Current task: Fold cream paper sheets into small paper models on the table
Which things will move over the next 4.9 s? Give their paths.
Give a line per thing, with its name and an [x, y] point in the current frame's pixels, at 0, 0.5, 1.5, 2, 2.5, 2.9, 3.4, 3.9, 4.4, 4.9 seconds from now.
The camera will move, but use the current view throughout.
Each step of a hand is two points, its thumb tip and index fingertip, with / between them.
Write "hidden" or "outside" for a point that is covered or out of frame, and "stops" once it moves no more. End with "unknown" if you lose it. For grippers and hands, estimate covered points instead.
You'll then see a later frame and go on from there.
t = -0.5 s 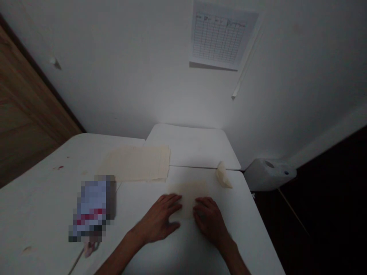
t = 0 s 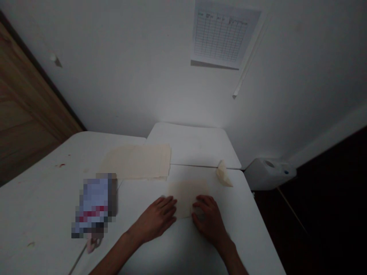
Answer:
left hand: [175, 220]/[178, 212] [186, 217]/[188, 209] [169, 209]/[178, 208] [175, 205]/[178, 205] [183, 193]/[184, 195] [187, 190]/[187, 192] stops
right hand: [196, 214]/[193, 207] [196, 214]/[194, 203] [196, 215]/[191, 196] [195, 216]/[191, 192] [194, 216]/[194, 191] stops

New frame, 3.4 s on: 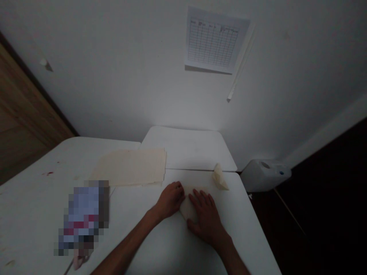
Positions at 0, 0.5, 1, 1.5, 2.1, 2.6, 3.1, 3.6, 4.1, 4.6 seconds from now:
right hand: [191, 222]/[190, 196] [191, 222]/[190, 196] [191, 221]/[191, 196] [191, 221]/[190, 196] [191, 221]/[191, 196] [191, 221]/[189, 199] [190, 213]/[186, 200] [188, 218]/[186, 198] [188, 223]/[186, 197] [189, 223]/[187, 197]

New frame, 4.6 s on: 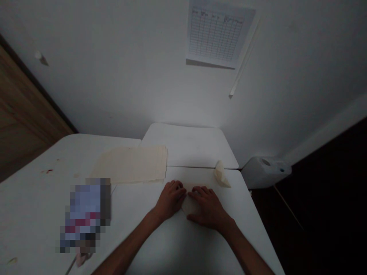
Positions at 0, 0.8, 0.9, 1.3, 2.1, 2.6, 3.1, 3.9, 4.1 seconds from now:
left hand: [184, 195]/[186, 195] [178, 223]/[190, 217] [178, 222]/[189, 215] [172, 212]/[181, 205] [165, 200]/[169, 191] [181, 212]/[189, 202] [182, 210]/[189, 202] [181, 214]/[191, 202] [181, 214]/[190, 202]

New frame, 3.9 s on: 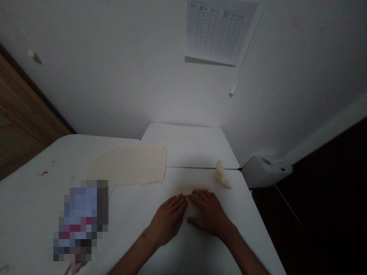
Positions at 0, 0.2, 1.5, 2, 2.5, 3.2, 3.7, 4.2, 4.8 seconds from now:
left hand: [181, 216]/[191, 204] [181, 217]/[190, 204] [181, 216]/[190, 204] [176, 221]/[190, 214] [174, 222]/[186, 212] [179, 215]/[189, 197] [185, 212]/[182, 197] [186, 207]/[177, 194] [187, 199]/[178, 189]

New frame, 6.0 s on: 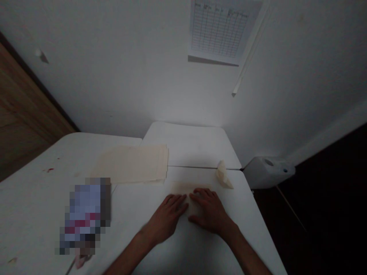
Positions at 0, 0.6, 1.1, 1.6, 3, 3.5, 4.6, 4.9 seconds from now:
left hand: [176, 214]/[189, 207] [180, 217]/[191, 209] [176, 221]/[187, 209] [172, 215]/[178, 203] [168, 213]/[177, 200] [181, 223]/[195, 209] [187, 212]/[193, 199] [189, 215]/[193, 199]
right hand: [192, 221]/[190, 196] [192, 221]/[190, 196] [192, 222]/[190, 196] [191, 222]/[190, 196] [192, 221]/[190, 196] [192, 220]/[190, 197] [207, 219]/[203, 197] [208, 210]/[207, 194]

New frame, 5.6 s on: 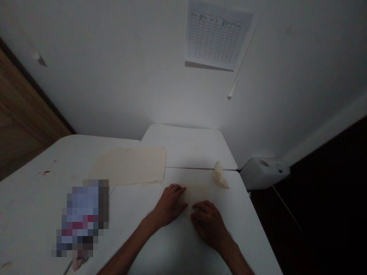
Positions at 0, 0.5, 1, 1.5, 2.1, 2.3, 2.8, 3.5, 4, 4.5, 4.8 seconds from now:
left hand: [185, 205]/[188, 190] [186, 196]/[184, 198] [186, 197]/[184, 198] [185, 197]/[184, 198] [185, 197]/[184, 198] [185, 196]/[184, 197] [185, 196]/[184, 197] [186, 200]/[186, 202] [186, 215]/[187, 200] [180, 209]/[186, 199] [179, 206]/[182, 198]
right hand: [195, 218]/[191, 220] [194, 218]/[192, 221] [192, 221]/[187, 222] [192, 223]/[187, 221] [193, 223]/[187, 221] [193, 224]/[186, 219] [192, 224]/[186, 220] [192, 225]/[186, 222] [194, 226]/[187, 223] stops

